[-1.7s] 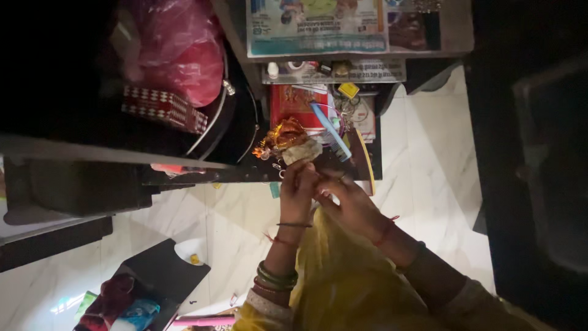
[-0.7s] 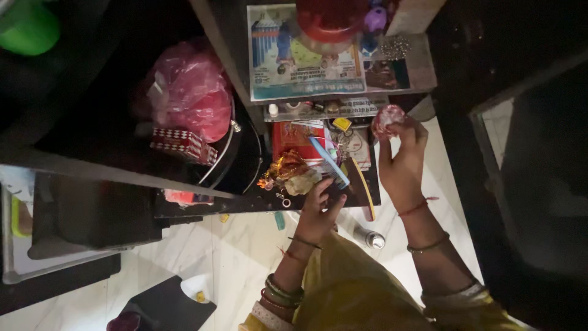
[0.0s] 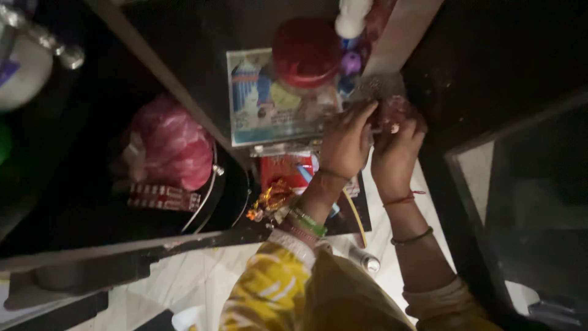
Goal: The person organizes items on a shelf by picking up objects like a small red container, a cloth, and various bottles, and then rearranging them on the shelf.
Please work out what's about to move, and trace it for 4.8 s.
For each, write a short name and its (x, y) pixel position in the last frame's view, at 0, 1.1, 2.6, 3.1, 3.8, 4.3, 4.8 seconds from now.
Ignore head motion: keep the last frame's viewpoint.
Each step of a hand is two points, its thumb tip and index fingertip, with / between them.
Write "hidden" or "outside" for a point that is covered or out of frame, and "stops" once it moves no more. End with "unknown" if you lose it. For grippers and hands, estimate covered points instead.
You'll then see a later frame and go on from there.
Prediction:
small red container: (393, 112) hidden (375, 149) hidden hidden hidden hidden
left hand: (366, 127)/(374, 100) (317, 243)/(308, 219) (294, 316)/(271, 297) (276, 296)/(273, 282) (259, 282)/(260, 280) (260, 286)/(267, 265) (263, 294)/(271, 299)
right hand: (387, 127)/(395, 109) (340, 159)/(344, 150) (273, 236)/(270, 223) (280, 231)/(282, 220) (272, 233)/(268, 226) (295, 247)/(293, 240) (273, 268)/(277, 251)

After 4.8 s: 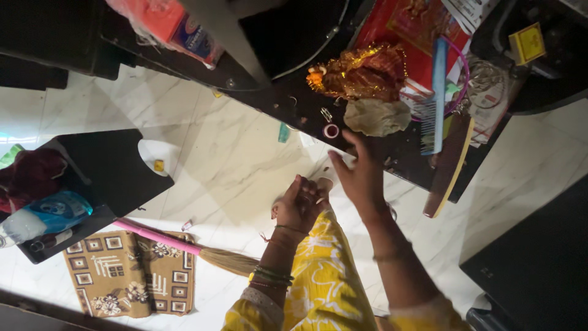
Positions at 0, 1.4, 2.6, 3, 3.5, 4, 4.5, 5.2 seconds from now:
small white jar with red inside: (331, 131) outside outside outside outside outside (256, 283) (338, 129)
left hand: (298, 179)/(306, 189) outside outside outside outside outside (220, 293)/(231, 297) (292, 228)/(303, 225)
right hand: (331, 154)/(345, 134) outside outside outside outside outside (255, 297)/(245, 285) (335, 133)/(339, 124)

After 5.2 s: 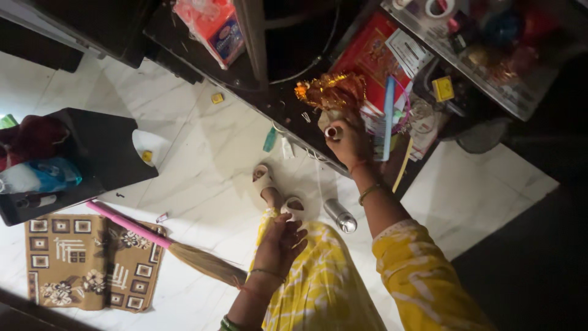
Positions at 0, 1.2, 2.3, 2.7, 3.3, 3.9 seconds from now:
small white jar with red inside: (332, 132) (335, 113) (372, 89) (406, 146) (302, 232) hidden
orange cloth with gold trim: (336, 93) (324, 90) (343, 67) (358, 92) (249, 236) (169, 293)
crumpled pale green rag: (333, 119) (327, 108) (365, 80) (388, 133) (279, 217) hidden
small silver ornament: hidden hidden (309, 98) (290, 115) (229, 168) (229, 168)
left hand: (279, 219)/(289, 217) (273, 213)/(274, 207) (309, 117)/(298, 95) (305, 92)/(302, 76) (238, 244)/(274, 187) (179, 291)/(162, 254)
right hand: (329, 135)/(335, 125) (328, 117)/(332, 104) (355, 89)/(370, 79) (379, 149)/(395, 123) (282, 247)/(292, 208) outside/(144, 300)

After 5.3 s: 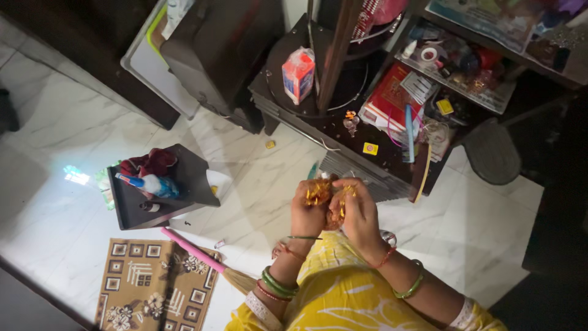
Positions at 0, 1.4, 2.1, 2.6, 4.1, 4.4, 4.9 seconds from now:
orange cloth with gold trim: (329, 200) (343, 186) (354, 203) (315, 199) (192, 245) (190, 241) (186, 218)
crumpled pale green rag: hidden hidden hidden hidden (191, 252) (192, 243) (181, 235)
dark red cloth: (150, 164) (150, 164) (150, 164) (150, 164) (150, 164) (180, 210) (197, 161)
left hand: (325, 196)/(323, 182) (297, 176)/(329, 174) (358, 212)/(340, 180) (328, 198)/(324, 187) (196, 247)/(187, 251) (195, 243)/(185, 245) (187, 252)/(180, 260)
right hand: (348, 193)/(337, 187) (351, 195)/(360, 179) (361, 191)/(352, 179) (325, 209)/(313, 204) (188, 212)/(175, 204) (203, 213)/(189, 211) (202, 155)/(205, 145)

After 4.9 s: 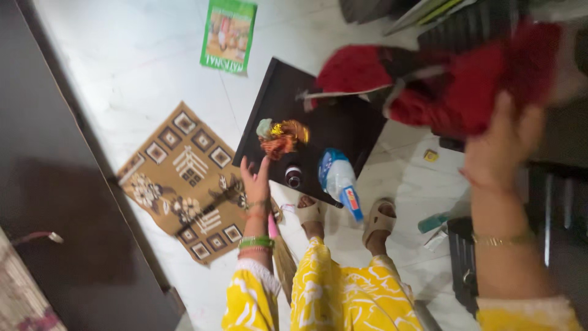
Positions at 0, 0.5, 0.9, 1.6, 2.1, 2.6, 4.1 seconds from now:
dark red cloth: (450, 85) outside outside hidden hidden outside outside
left hand: (266, 161)/(244, 158) (371, 263)/(354, 243) outside outside outside outside outside
right hand: (503, 99)/(523, 78) outside outside outside outside outside outside

